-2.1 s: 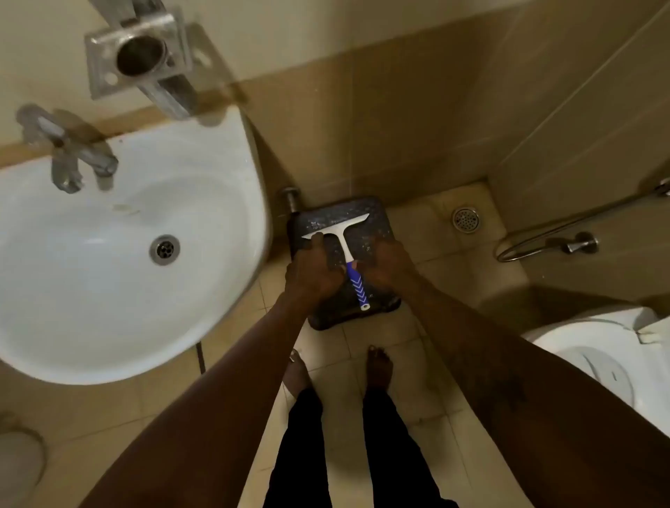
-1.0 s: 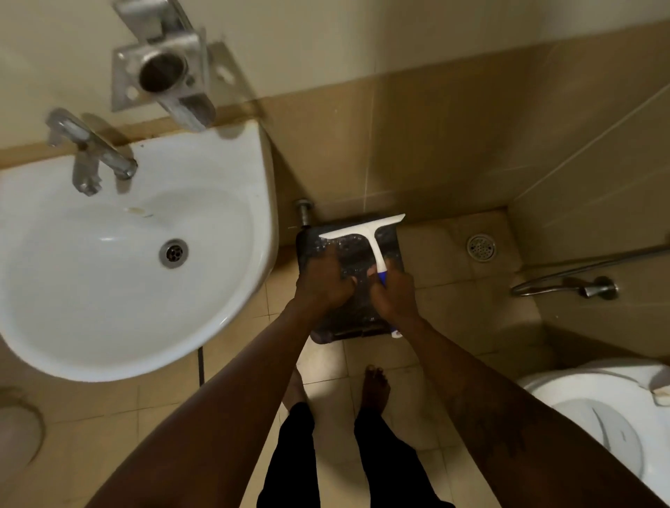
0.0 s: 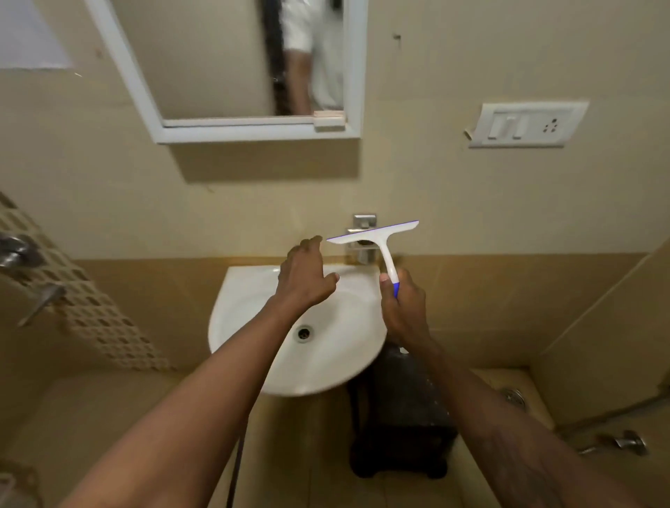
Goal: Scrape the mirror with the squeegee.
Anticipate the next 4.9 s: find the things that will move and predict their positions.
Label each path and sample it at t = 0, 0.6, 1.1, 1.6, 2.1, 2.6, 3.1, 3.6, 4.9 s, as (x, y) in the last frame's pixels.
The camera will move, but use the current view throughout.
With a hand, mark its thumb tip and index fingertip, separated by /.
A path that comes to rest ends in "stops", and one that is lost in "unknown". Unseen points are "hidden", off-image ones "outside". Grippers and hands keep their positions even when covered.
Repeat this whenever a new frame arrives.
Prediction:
white squeegee with blue handle: (388, 260) (279, 119) outside outside outside outside outside outside outside
left hand: (332, 271)/(313, 234) (182, 110)/(128, 48) outside outside outside outside outside outside outside
right hand: (384, 274)/(387, 287) (283, 139)/(288, 155) outside outside outside outside outside outside outside

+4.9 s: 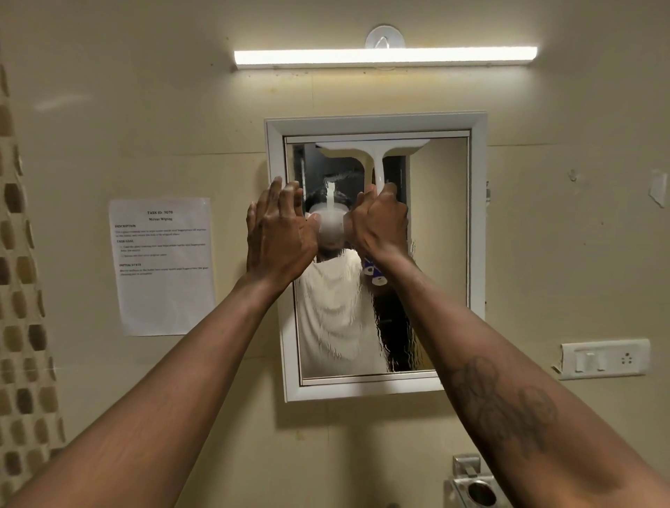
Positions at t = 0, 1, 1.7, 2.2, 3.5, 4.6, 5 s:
white squeegee with blue handle: (379, 172) (368, 232) (348, 171) (348, 193) (365, 263) (355, 366) (352, 339)
left hand: (314, 219)/(294, 187) (293, 227)/(277, 196) (271, 213)/(257, 177) (284, 221)/(270, 188) (290, 277)/(280, 246) (293, 316)/(286, 286) (271, 323)/(279, 287)
right hand: (369, 189)/(375, 194) (361, 247)/(364, 259) (341, 179)/(345, 188) (345, 204)/(349, 215) (362, 278)/(365, 292) (353, 388)/(355, 398) (348, 357)/(350, 369)

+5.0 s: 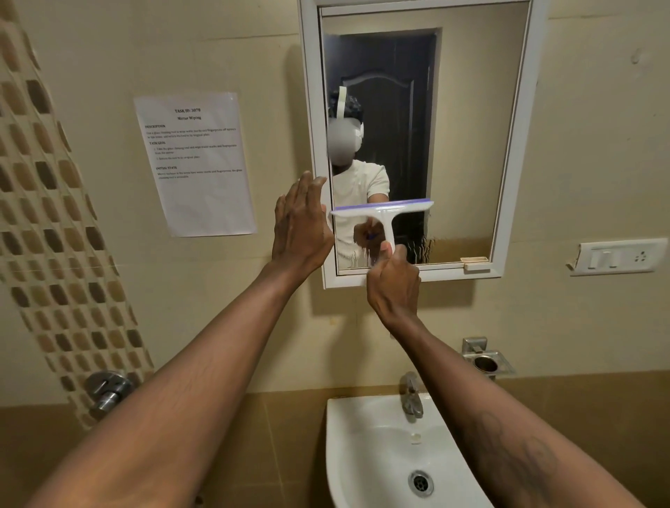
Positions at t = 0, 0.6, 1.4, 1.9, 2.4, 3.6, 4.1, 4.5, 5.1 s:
white squeegee with blue handle: (388, 229) (389, 254) (428, 165) (445, 56) (436, 109) (438, 247) (480, 136) (469, 153) (462, 211)
left hand: (315, 213)/(320, 180) (312, 228)/(319, 193) (346, 180)/(340, 148) (365, 116)/(357, 75) (371, 131)/(366, 92) (367, 223)/(369, 190) (399, 170)/(390, 136) (413, 177)/(410, 142) (409, 202)/(410, 170)
right hand: (386, 244)/(385, 257) (386, 270)/(384, 282) (427, 178)/(419, 198) (443, 68)/(435, 86) (427, 123)/(431, 138) (436, 262)/(433, 275) (476, 145)/(472, 163) (457, 168)/(459, 184) (462, 227)/(455, 240)

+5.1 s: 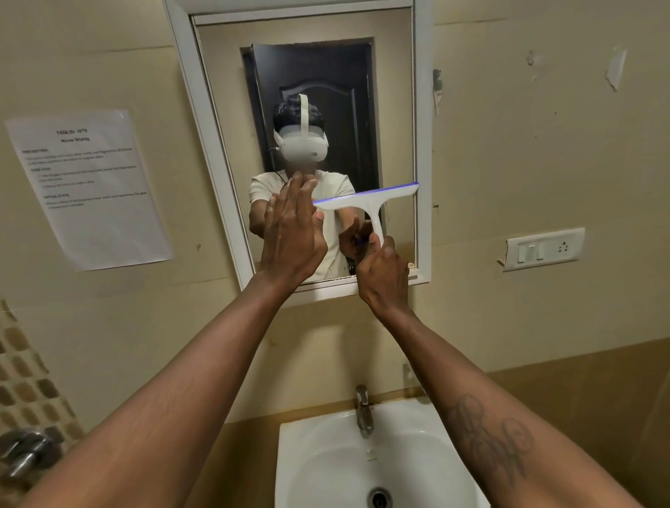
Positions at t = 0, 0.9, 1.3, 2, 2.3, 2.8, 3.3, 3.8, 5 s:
white squeegee with blue handle: (376, 220) (382, 289) (381, 277) (380, 282) (381, 292) (343, 222) (347, 282) (349, 302) (311, 309)
left hand: (315, 217)/(313, 182) (312, 247)/(310, 213) (311, 252)/(311, 219) (308, 255)/(305, 222) (306, 262)/(305, 228) (274, 245)/(271, 208) (274, 264)/(272, 232) (264, 275)/(263, 239) (231, 283)/(230, 246)
right hand: (376, 237)/(375, 250) (382, 306)/(380, 322) (384, 293)/(383, 308) (381, 298)/(378, 313) (383, 305)/(379, 322) (342, 239)/(349, 241) (345, 298)/(344, 312) (349, 312)/(348, 329) (308, 323)/(310, 338)

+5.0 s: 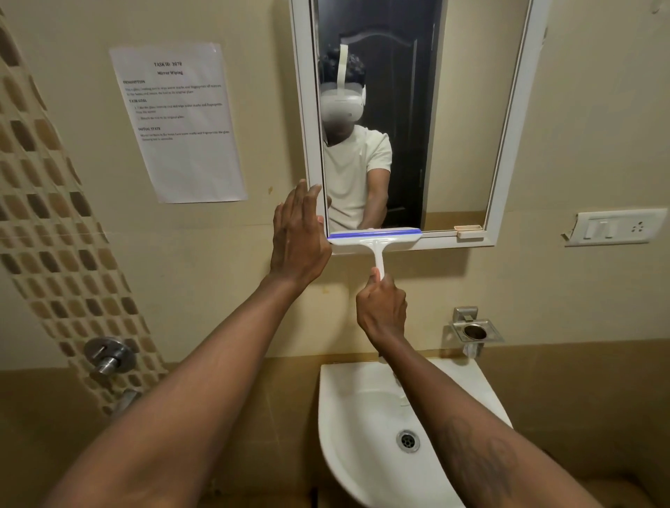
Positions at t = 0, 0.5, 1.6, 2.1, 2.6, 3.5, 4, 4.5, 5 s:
white squeegee with blue handle: (379, 258) (397, 166) (409, 8) (392, 155) (396, 15) (379, 193) (391, 215) (448, 57) (434, 189)
left hand: (314, 223)/(315, 188) (313, 176)/(312, 136) (332, 61)/outside (329, 93)/(322, 42) (301, 86)/(300, 26) (300, 130)/(300, 81) (317, 151)/(317, 107) (368, 95)/(370, 42) (376, 144)/(376, 98)
right hand: (376, 270)/(374, 285) (396, 179)/(395, 188) (402, 27)/(400, 50) (389, 171)/(387, 184) (387, 25)/(386, 49) (374, 208)/(374, 220) (391, 221)/(388, 236) (444, 65)/(436, 92) (430, 206)/(427, 223)

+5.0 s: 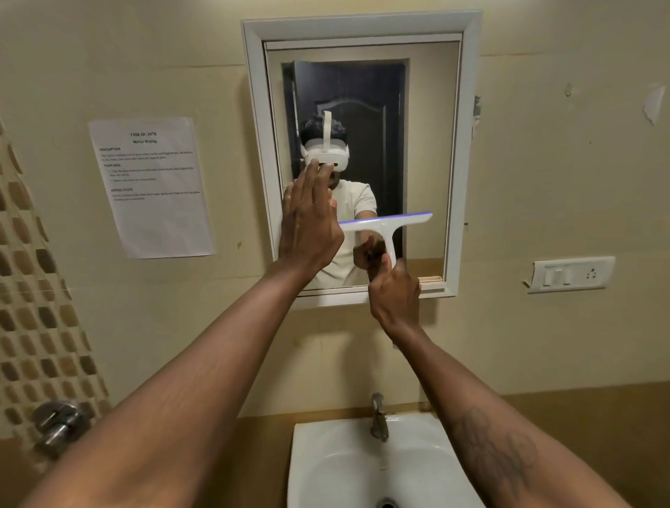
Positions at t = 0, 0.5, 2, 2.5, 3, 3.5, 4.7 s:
white squeegee with blue handle: (389, 244) (394, 290) (404, 72) (410, 107) (409, 220) (409, 278) (418, 314)
left hand: (328, 207)/(326, 167) (334, 237)/(337, 198) (368, 120)/(358, 56) (370, 134)/(361, 80) (368, 187)/(366, 145) (369, 245)/(372, 204) (361, 275)/(362, 236)
right hand: (387, 260)/(386, 276) (394, 305)/(392, 317) (404, 82)/(398, 102) (403, 118)/(399, 136) (406, 236)/(405, 245) (408, 290)/(405, 300) (421, 325)/(419, 341)

